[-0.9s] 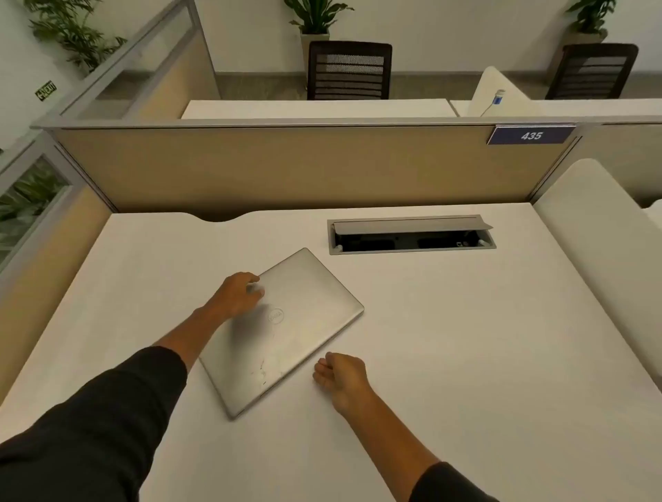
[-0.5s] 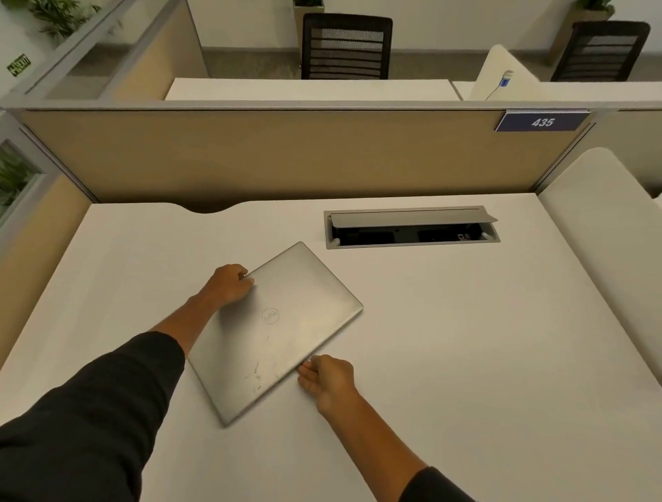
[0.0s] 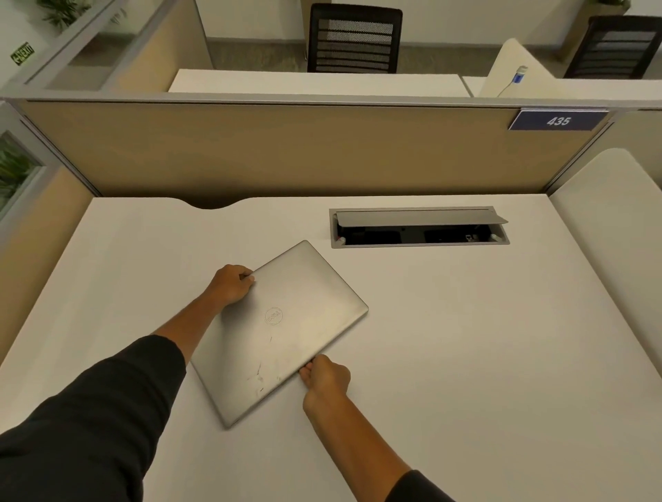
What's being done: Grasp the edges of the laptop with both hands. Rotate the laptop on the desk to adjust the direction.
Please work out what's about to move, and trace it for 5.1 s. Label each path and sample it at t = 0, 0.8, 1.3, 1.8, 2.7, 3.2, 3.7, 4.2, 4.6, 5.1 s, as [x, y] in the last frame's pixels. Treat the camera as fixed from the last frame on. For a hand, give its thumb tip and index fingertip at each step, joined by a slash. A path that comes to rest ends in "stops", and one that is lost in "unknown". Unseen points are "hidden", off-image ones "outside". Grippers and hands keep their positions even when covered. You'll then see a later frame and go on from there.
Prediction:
silver Dell laptop: [274, 318] [276, 322] [292, 328] [319, 330] [340, 337] stops
left hand: [250, 277]/[252, 279] [237, 291]/[245, 291] [236, 319]/[247, 312] [261, 350]/[273, 353] [307, 392]/[321, 392] [307, 395]/[317, 392] [263, 321]/[263, 332] [275, 291]/[278, 295] [274, 292]/[279, 294] [269, 302]/[277, 299]
right hand: [307, 369]/[308, 365] [318, 355]/[320, 366] [345, 336]/[347, 350] [368, 311]/[372, 319] [365, 293]/[367, 300] [367, 293]/[367, 300] [398, 329]/[418, 320] [412, 383]/[418, 383] [411, 386]/[407, 394] [414, 370]/[411, 379]

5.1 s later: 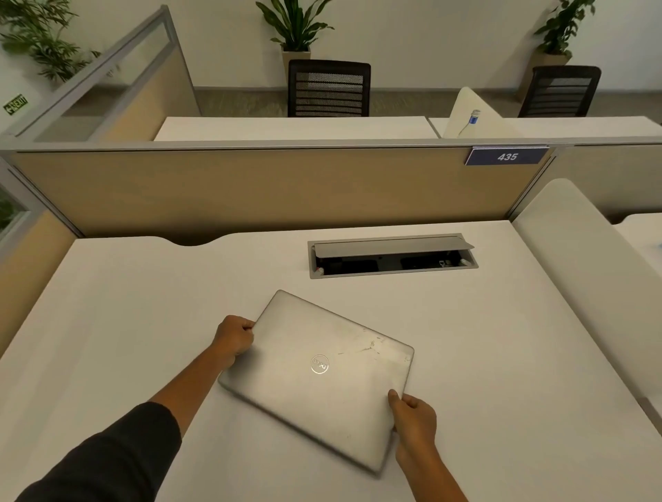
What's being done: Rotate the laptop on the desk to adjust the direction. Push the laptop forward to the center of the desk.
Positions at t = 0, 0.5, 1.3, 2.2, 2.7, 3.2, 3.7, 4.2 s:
silver Dell laptop: [320, 365] [328, 352] [336, 334] stops
left hand: [248, 334]/[257, 332] [248, 351]/[258, 344] [259, 347]/[266, 343] [258, 345]/[266, 342] [258, 346]/[264, 344] [259, 346]/[265, 347] [258, 347]/[263, 346] [279, 350]/[252, 334]
right hand: [392, 396]/[389, 405] [399, 356]/[397, 362] [402, 327]/[401, 334] [401, 326]/[401, 334] [400, 326]/[401, 333] [399, 326]/[403, 332] [399, 328]/[401, 336] [393, 332]/[405, 324]

